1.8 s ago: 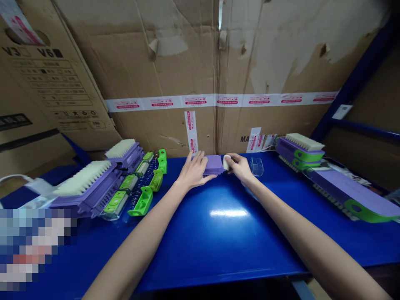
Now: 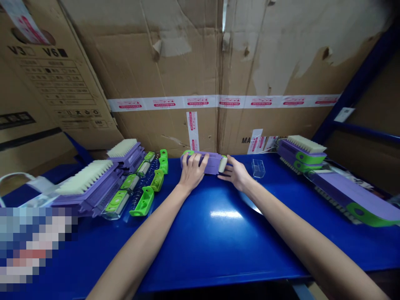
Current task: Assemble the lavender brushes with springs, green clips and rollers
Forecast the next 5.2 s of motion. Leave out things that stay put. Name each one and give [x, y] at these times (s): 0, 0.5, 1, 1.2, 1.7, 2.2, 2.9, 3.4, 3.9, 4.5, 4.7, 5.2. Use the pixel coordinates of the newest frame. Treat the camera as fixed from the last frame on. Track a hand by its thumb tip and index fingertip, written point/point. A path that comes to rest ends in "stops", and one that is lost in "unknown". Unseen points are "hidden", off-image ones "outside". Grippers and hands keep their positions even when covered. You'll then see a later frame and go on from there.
white roller on green base: [223, 164] [221, 166] [221, 166] [220, 166] [213, 157] [213, 156] [216, 159] [221, 165] [222, 166] [227, 165] [228, 166] [221, 149]
clear plastic cap: [258, 168] [258, 168] [258, 168] [258, 168] [257, 167] [256, 165] [226, 168] [223, 166] [222, 166] [227, 166] [228, 167] [222, 149]
left hand: [202, 168]/[208, 154] [202, 168]/[206, 153] [202, 168]/[206, 153] [203, 168]/[206, 153] [199, 165]/[198, 150] [200, 164]/[196, 150] [202, 165]/[200, 149] [205, 168]/[207, 154] [207, 170]/[208, 156] [215, 175]/[208, 157] [214, 175]/[207, 157] [208, 165]/[203, 154]
right hand: [227, 155]/[221, 159] [223, 157]/[219, 160] [222, 159]/[219, 160] [222, 157]/[219, 159] [240, 145]/[234, 151] [252, 166]/[261, 157] [227, 165]/[235, 141] [218, 164]/[228, 144] [217, 165]/[225, 145] [223, 158]/[228, 153] [226, 157]/[228, 156] [233, 148]/[233, 142]

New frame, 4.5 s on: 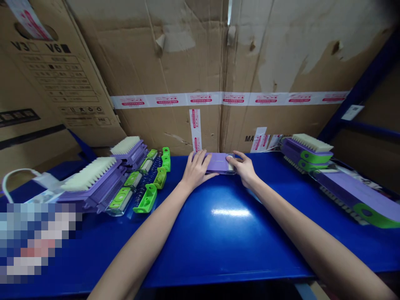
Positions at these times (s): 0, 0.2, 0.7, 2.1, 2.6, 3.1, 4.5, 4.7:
lavender brush with white bristles and green end: [212, 163] [213, 163] [210, 156] hidden hidden [366, 183] stops
white roller on green base: [230, 163] [231, 164] [224, 146] hidden hidden hidden hidden hidden
clear plastic cap: [230, 164] [231, 165] [225, 147] hidden hidden hidden hidden hidden
lavender brush body with white bristles: [129, 150] [129, 150] [129, 150] [129, 150] [129, 150] [129, 150] [134, 141] [153, 132]
left hand: [217, 173]/[211, 155] [217, 173]/[210, 154] [211, 163]/[206, 152] [207, 169]/[209, 166] [207, 169]/[209, 163] [209, 167]/[208, 166] [147, 143]/[126, 131] [167, 136]/[150, 121]
right hand: [227, 156]/[231, 151] [230, 155]/[231, 154] [236, 146]/[236, 140] unknown

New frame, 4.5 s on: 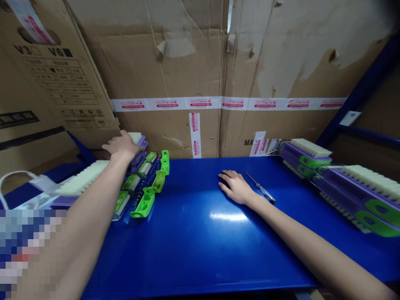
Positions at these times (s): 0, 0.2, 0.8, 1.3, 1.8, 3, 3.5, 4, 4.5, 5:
lavender brush body with white bristles: [133, 145] [152, 136] [204, 170] [203, 172] [203, 172] [203, 172] [203, 172] [203, 172] [205, 169] [206, 166]
green U-shaped end clip: [165, 162] [165, 162] [165, 162] [165, 162] [162, 163] [164, 165] [183, 153] [221, 154] [229, 169] [224, 168]
left hand: [146, 146]/[125, 135] [166, 139]/[149, 125] [207, 179]/[210, 159] [210, 168]/[206, 158] [175, 157]/[173, 156] [171, 152]/[174, 152] [187, 153]/[191, 153] [221, 165]/[225, 162] [214, 181]/[212, 158] [215, 175]/[211, 153]
right hand: [219, 183]/[218, 175] [220, 183]/[218, 175] [221, 182]/[221, 163] [221, 184]/[218, 165] [221, 184]/[217, 164] [221, 184]/[217, 165] [219, 182]/[217, 165] [225, 155]/[226, 149] [231, 165]/[228, 162] [222, 169]/[223, 158]

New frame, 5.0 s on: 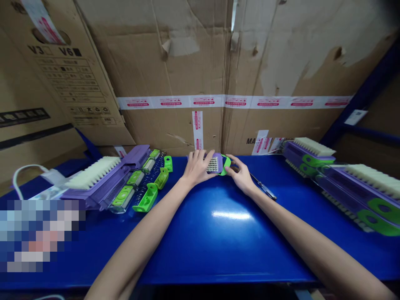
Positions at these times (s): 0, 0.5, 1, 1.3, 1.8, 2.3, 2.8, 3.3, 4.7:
left hand: [217, 172]/[213, 151] [215, 172]/[215, 155] [217, 170]/[215, 152] [220, 172]/[216, 150] [215, 169]/[216, 149] [215, 171]/[217, 153] [217, 171]/[218, 156] [220, 174]/[214, 151] [199, 154]/[200, 151]
right hand: [224, 166]/[225, 155] [226, 169]/[224, 154] [226, 168]/[224, 153] [227, 164]/[229, 151] [227, 163]/[229, 152] [225, 166]/[226, 153] [223, 167]/[222, 154] [226, 162]/[226, 154] [220, 174]/[220, 159]

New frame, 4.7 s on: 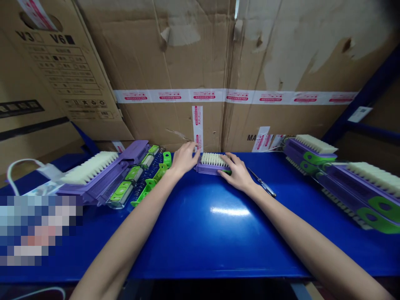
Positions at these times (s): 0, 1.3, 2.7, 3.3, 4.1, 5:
lavender brush body with white bristles: [213, 164] [212, 164] [219, 163] [223, 160] stops
green U-shaped end clip: [226, 169] [227, 170] [233, 168] [236, 166] [235, 165] hidden
metal coil spring: hidden [144, 188] [183, 166] [198, 161] stops
small flat green plate: [121, 191] [121, 191] [121, 191] [121, 191] hidden [210, 173]
white roller in clear plastic cap: [121, 197] [121, 197] [121, 197] [121, 197] hidden [209, 177]
left hand: [199, 150]/[199, 147] [153, 195]/[157, 186] [187, 171]/[184, 171] [189, 170]/[192, 165] [131, 187]/[124, 191] [202, 175]/[204, 175]
right hand: [219, 170]/[220, 156] [221, 171]/[220, 157] [229, 168]/[226, 154] [231, 166]/[230, 153] [230, 165]/[230, 153] [228, 164]/[230, 152]

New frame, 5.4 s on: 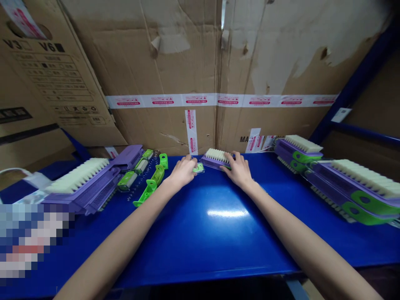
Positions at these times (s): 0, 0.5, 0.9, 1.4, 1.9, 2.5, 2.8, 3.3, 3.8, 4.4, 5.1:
metal coil spring: hidden hidden hidden [182, 160] [206, 164] [214, 164] [226, 155] [229, 158] [231, 160] [229, 160] [228, 170]
small flat green plate: [198, 168] [196, 160] [203, 179] [204, 178] [209, 177] [209, 177] [210, 178] [212, 170] [213, 166] [213, 168] [209, 166]
white roller in clear plastic cap: [198, 172] [192, 167] [190, 169] stops
left hand: [195, 173]/[196, 168] [196, 160]/[196, 157] [198, 159]/[200, 158] [176, 160]/[179, 156] [209, 167]/[214, 169] [207, 152]/[215, 163] [208, 179]/[217, 175] [212, 172]/[215, 166] [216, 171]/[216, 169] [216, 171]/[214, 171] [211, 173]/[211, 157]
right hand: [222, 166]/[225, 154] [220, 165]/[222, 151] [210, 175]/[206, 175] [204, 184]/[205, 184] [212, 171]/[208, 158] [216, 167]/[216, 158] [216, 163]/[218, 157] [216, 162]/[219, 161] [218, 159]/[223, 161] [215, 165]/[220, 162] [211, 172]/[211, 166]

